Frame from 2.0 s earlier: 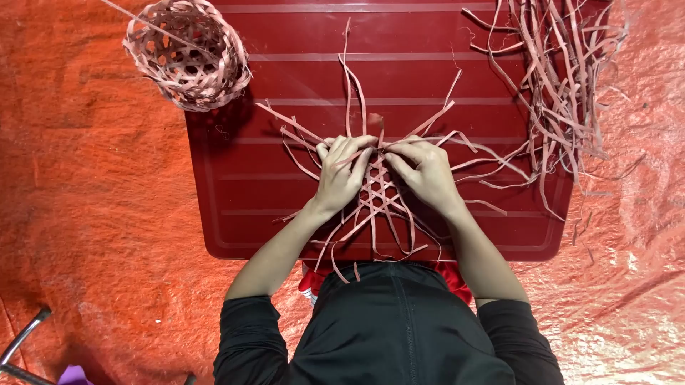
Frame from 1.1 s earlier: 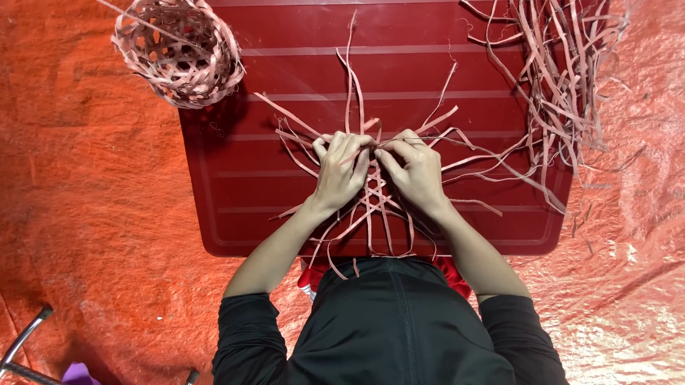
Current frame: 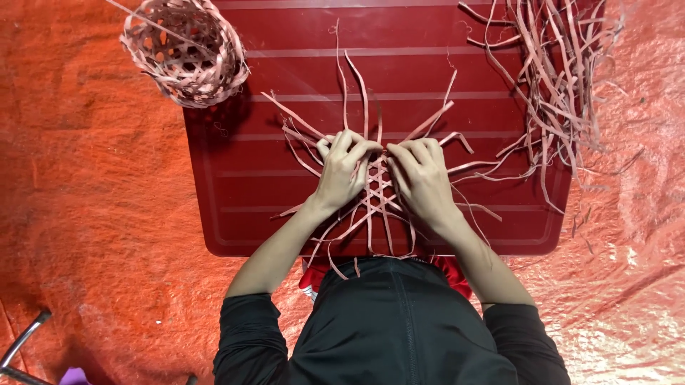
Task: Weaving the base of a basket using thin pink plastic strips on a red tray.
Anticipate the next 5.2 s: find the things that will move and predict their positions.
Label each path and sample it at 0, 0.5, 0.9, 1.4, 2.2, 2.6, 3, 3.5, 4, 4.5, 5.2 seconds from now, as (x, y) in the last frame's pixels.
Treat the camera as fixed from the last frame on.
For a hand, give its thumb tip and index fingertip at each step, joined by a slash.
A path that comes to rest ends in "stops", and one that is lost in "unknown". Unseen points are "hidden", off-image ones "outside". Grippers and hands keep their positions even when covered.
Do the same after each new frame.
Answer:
left hand: (368, 155)/(379, 149) (373, 146)/(370, 138) (373, 150)/(373, 130) (362, 146)/(368, 125) (360, 160)/(363, 162) (369, 167)/(367, 169) (367, 144)/(358, 126) (371, 150)/(361, 143) (372, 150)/(362, 152) (370, 150)/(362, 153) (363, 156)/(354, 152)
right hand: (389, 159)/(389, 147) (387, 159)/(383, 153) (378, 154)/(377, 148) (378, 155)/(379, 152) (377, 155)/(377, 153) (379, 155)/(381, 152) (381, 160)/(378, 152) (391, 157)/(394, 157) (390, 163)/(394, 166) (391, 165)/(395, 167) (392, 164)/(391, 162)

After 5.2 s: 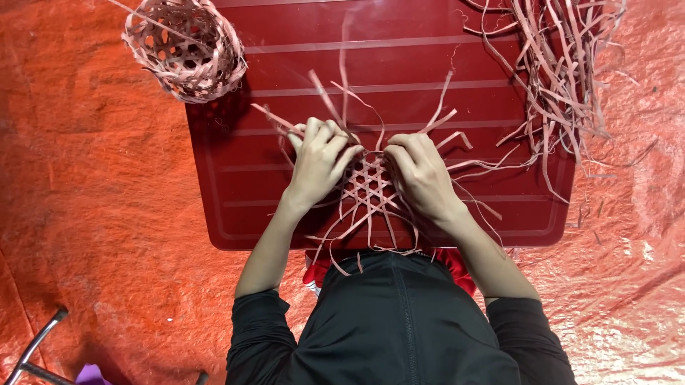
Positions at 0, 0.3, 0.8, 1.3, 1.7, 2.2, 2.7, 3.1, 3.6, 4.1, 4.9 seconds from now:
flat woven pink strip basket base: (368, 183) (356, 164) (357, 169) stops
left hand: (359, 147)/(350, 143) (327, 138)/(324, 134) (326, 160)/(318, 161) (332, 165)/(320, 157) (345, 157)/(338, 145) (340, 154)/(337, 151) (341, 157)/(344, 136) (342, 157)/(343, 140) (344, 160)/(345, 142) (371, 180)/(345, 154) (369, 179)/(346, 160)
right hand: (387, 153)/(387, 151) (374, 132)/(368, 127) (359, 131)/(357, 131) (359, 140)/(359, 138) (360, 140)/(358, 138) (360, 140)/(359, 139) (358, 149)/(358, 141) (356, 155)/(351, 140) (361, 150)/(352, 143) (371, 162)/(364, 151) (369, 164)/(364, 153)

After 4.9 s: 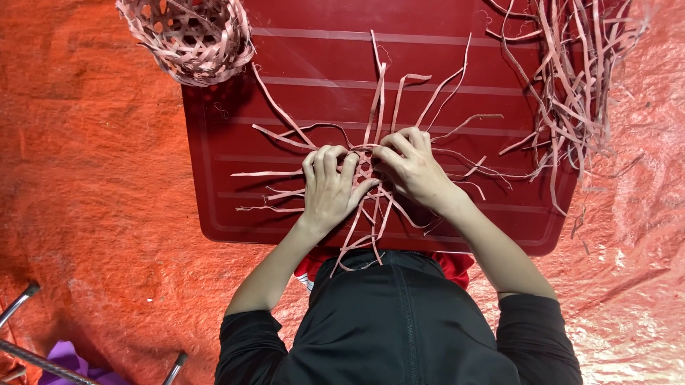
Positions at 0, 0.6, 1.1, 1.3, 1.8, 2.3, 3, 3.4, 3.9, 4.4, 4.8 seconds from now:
left hand: (376, 181)/(354, 159) (376, 183)/(351, 153) (377, 183)/(352, 153) (378, 183)/(353, 153) (376, 183)/(356, 151) (380, 184)/(364, 150) (356, 164)/(363, 155) (357, 165)/(363, 153) (356, 162)/(362, 150) (338, 167)/(355, 139) (337, 158)/(351, 140)
right hand: (377, 165)/(374, 154) (376, 168)/(369, 154) (376, 169)/(365, 156) (378, 169)/(366, 157) (377, 170)/(368, 156) (424, 171)/(425, 161) (398, 161)/(389, 125) (372, 144)/(368, 133) (387, 156)/(381, 147) (395, 154)/(389, 137) (402, 174)/(395, 162)

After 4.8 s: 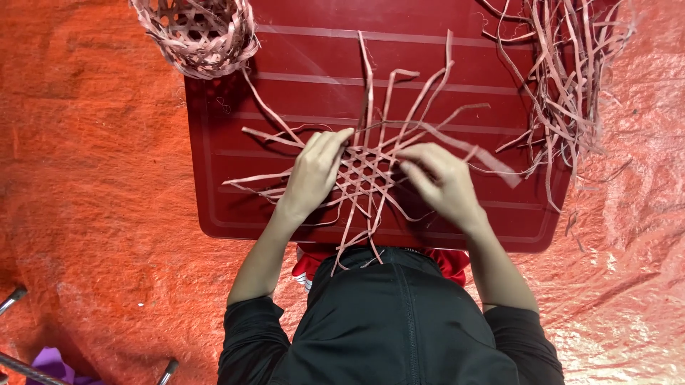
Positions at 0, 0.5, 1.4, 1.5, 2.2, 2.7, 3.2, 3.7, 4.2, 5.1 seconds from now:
flat woven pink strip basket base: (364, 171) (365, 155) (373, 159) (373, 159) (375, 159) (373, 160) (373, 160) stops
left hand: (339, 152)/(353, 133) (340, 137)/(346, 120) (350, 140)/(355, 127) (350, 140)/(355, 128) (352, 140)/(358, 131) (350, 139)/(359, 129) (347, 144)/(361, 128) (351, 144)/(363, 136) (346, 148)/(362, 140) (356, 146)/(366, 138)
right hand: (403, 165)/(396, 154) (394, 177)/(386, 165) (483, 152)/(500, 106) (504, 164)/(516, 117) (425, 132)/(415, 119) (403, 127)/(394, 118) (396, 131)/(387, 121) (377, 132)/(373, 100) (367, 132)/(364, 119) (392, 131)/(388, 116)

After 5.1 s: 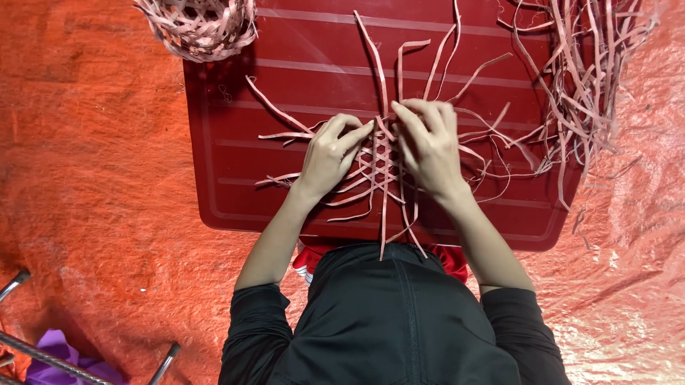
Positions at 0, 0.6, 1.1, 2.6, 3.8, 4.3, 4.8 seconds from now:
flat woven pink strip basket base: (380, 158) (384, 157) (384, 157) (373, 146) (363, 149) stops
left hand: (360, 138)/(371, 129) (368, 143)/(372, 129) (367, 142)/(380, 126) (340, 122)/(343, 125) (328, 121)/(337, 121) (326, 115)/(336, 122) (330, 115)/(338, 124)

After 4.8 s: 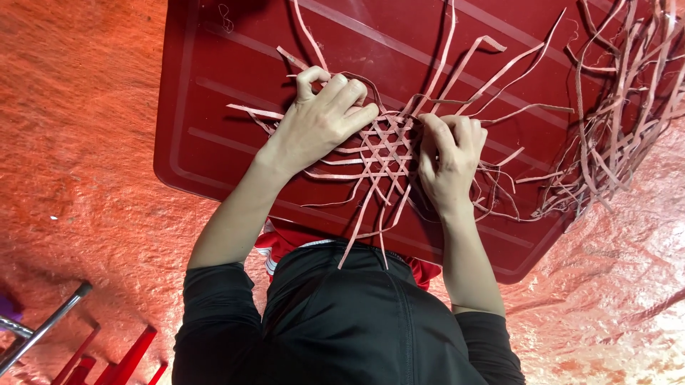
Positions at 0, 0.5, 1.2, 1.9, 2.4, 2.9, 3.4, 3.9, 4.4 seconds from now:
flat woven pink strip basket base: (384, 148) (386, 149) (396, 148) (395, 146) (398, 148) (409, 153) (412, 145) stops
left hand: (358, 95)/(365, 110) (344, 114)/(367, 114) (386, 125)/(388, 108) (388, 118)/(385, 116) (390, 120)/(390, 118) (416, 123)/(435, 84) (403, 111)/(411, 95) (405, 106)/(411, 95) (404, 111)/(414, 100)
right hand: (434, 135)/(425, 114) (433, 132)/(424, 115) (430, 132)/(426, 115) (430, 130)/(428, 117) (427, 128)/(428, 119) (433, 129)/(431, 119) (465, 150)/(468, 144) (464, 137)/(457, 118) (477, 132)/(473, 106)

